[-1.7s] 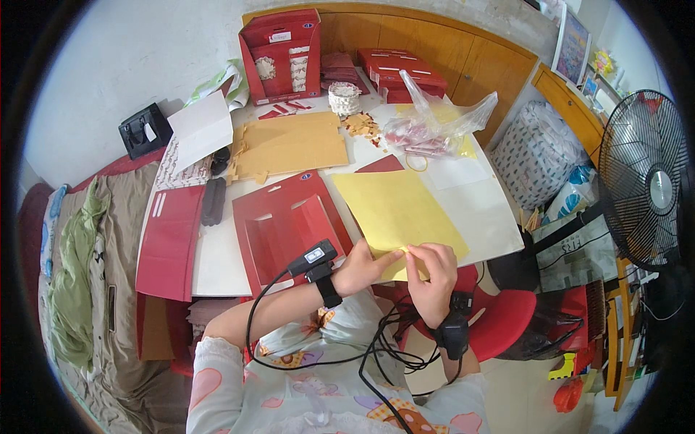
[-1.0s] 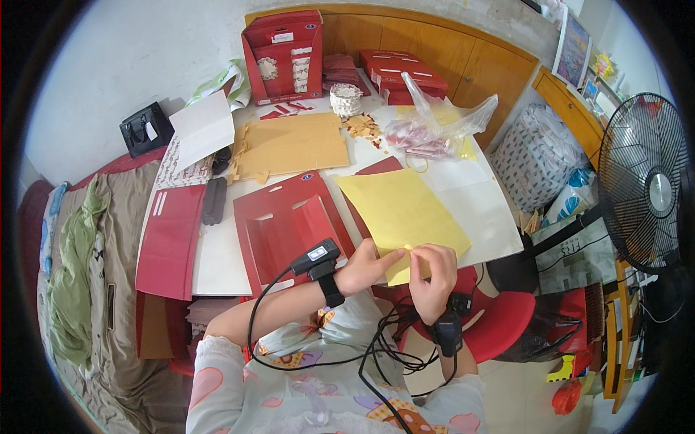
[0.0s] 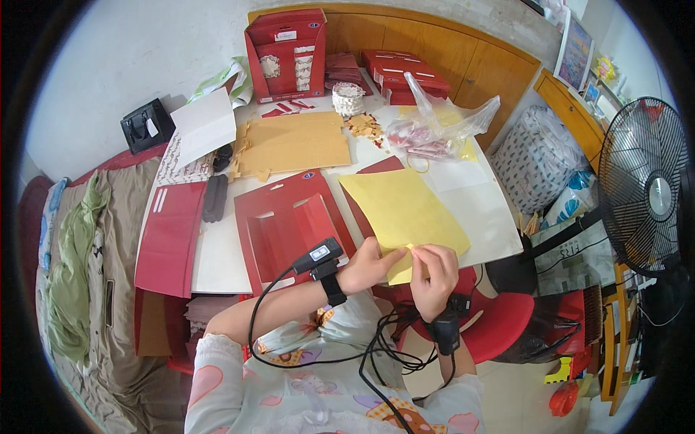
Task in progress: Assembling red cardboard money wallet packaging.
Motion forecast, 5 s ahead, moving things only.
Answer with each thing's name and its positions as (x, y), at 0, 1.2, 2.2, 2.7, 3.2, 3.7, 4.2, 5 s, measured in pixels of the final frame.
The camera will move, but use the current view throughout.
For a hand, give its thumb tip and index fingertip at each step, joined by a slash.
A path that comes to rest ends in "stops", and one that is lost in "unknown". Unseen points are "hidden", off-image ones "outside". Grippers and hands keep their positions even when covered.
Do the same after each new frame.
yellow sticker backing sheet: (404, 217) (415, 237) (431, 221) stops
red cardboard wallet package with window: (292, 228) (292, 228) (291, 233) (295, 229) (288, 223) (285, 217) (292, 210) (294, 208)
small clear round sticker: hidden hidden hidden (315, 254) (323, 223) (312, 219) hidden hidden
left hand: (403, 252)/(407, 244) (394, 248)/(397, 252) (309, 292)/(309, 276) (296, 293)/(304, 279) (283, 276)/(293, 266) (270, 266)/(284, 251) (274, 256)/(279, 245) (278, 261)/(276, 253)
right hand: (415, 254)/(417, 250) (425, 284)/(432, 285) (363, 284)/(360, 261) (326, 282)/(314, 259) (325, 260)/(320, 234) (314, 246)/(305, 240) (310, 258)/(313, 253) (311, 239)/(315, 237)

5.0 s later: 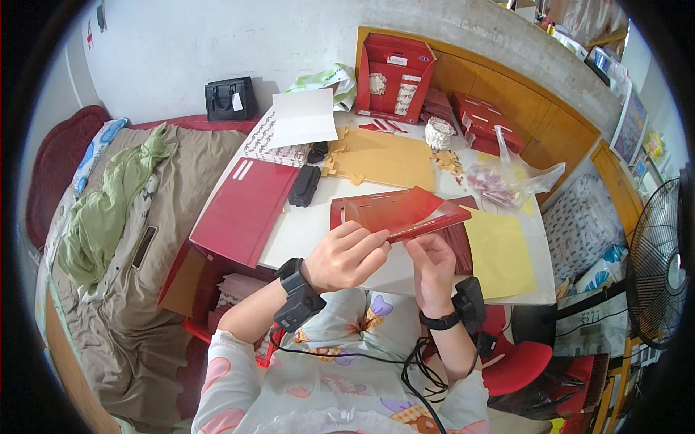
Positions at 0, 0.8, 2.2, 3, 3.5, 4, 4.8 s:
red cardboard wallet package with window: (395, 214) (395, 214) (391, 211) (392, 211) (394, 215) (388, 226) (379, 246)
left hand: (374, 255)/(379, 246) (375, 254)/(380, 246) (370, 253)/(400, 229) (372, 254)/(400, 235) (369, 256)/(384, 243) (360, 270)/(373, 259) (362, 307)/(365, 298)
right hand: (407, 243)/(411, 242) (412, 239)/(411, 238) (402, 241)/(406, 236) (397, 238)/(423, 232) (401, 239)/(417, 233) (394, 260)/(391, 261) (408, 302)/(408, 296)

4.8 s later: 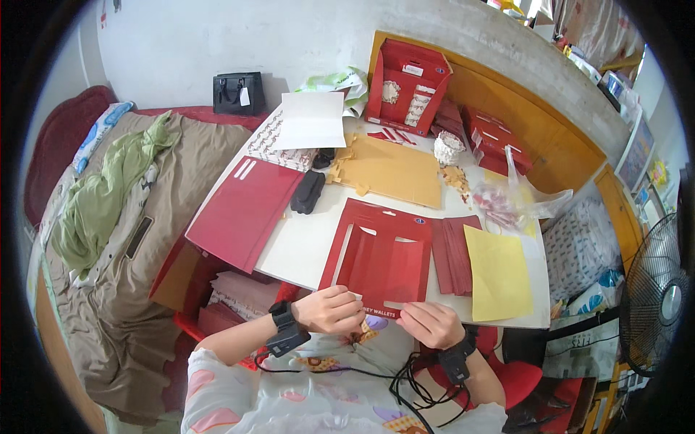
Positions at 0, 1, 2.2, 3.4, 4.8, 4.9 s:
red cardboard wallet package with window: (380, 260) (378, 246) (383, 259) (382, 276) (389, 280) (389, 279)
left hand: (358, 321)/(361, 312) (335, 222)/(333, 198) (340, 216)/(338, 198) (352, 223)/(351, 210) (348, 223)/(349, 221) (348, 222)/(349, 221)
right hand: (405, 320)/(405, 314) (424, 252)/(433, 237) (441, 254)/(446, 243) (440, 245)/(438, 245) (441, 249)/(439, 252) (440, 250)/(438, 252)

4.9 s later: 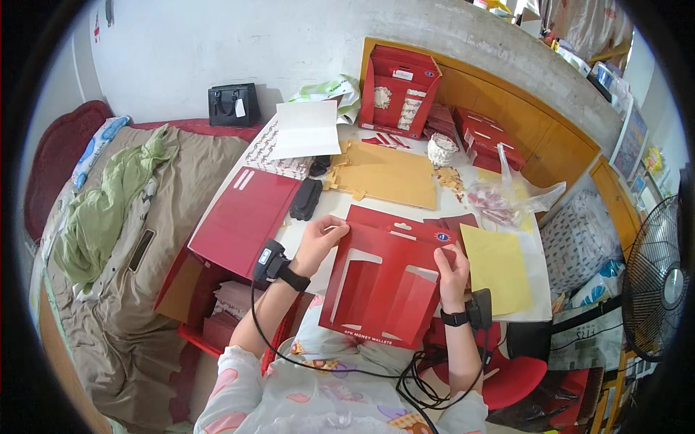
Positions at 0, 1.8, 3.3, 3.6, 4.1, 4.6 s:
red cardboard wallet package with window: (389, 280) (375, 269) (368, 283) (384, 267) (378, 264) (377, 268)
left hand: (346, 227)/(347, 226) (345, 218)/(340, 212) (396, 221)/(394, 214) (367, 231)/(370, 216) (389, 294)/(381, 243) (378, 279)/(378, 252)
right hand: (437, 249)/(436, 251) (445, 244)/(452, 235) (403, 274)/(394, 261) (416, 258)/(408, 248) (411, 259)/(404, 245) (415, 253)/(425, 236)

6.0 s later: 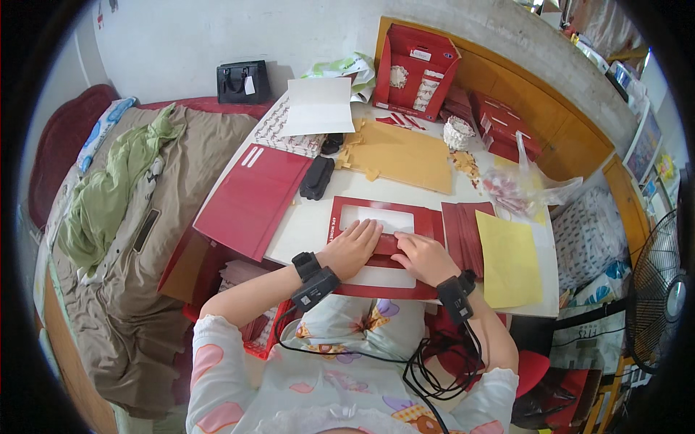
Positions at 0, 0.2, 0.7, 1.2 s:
left hand: (366, 250)/(378, 225) (367, 249)/(380, 223) (380, 261)/(385, 226) (375, 252)/(381, 225)

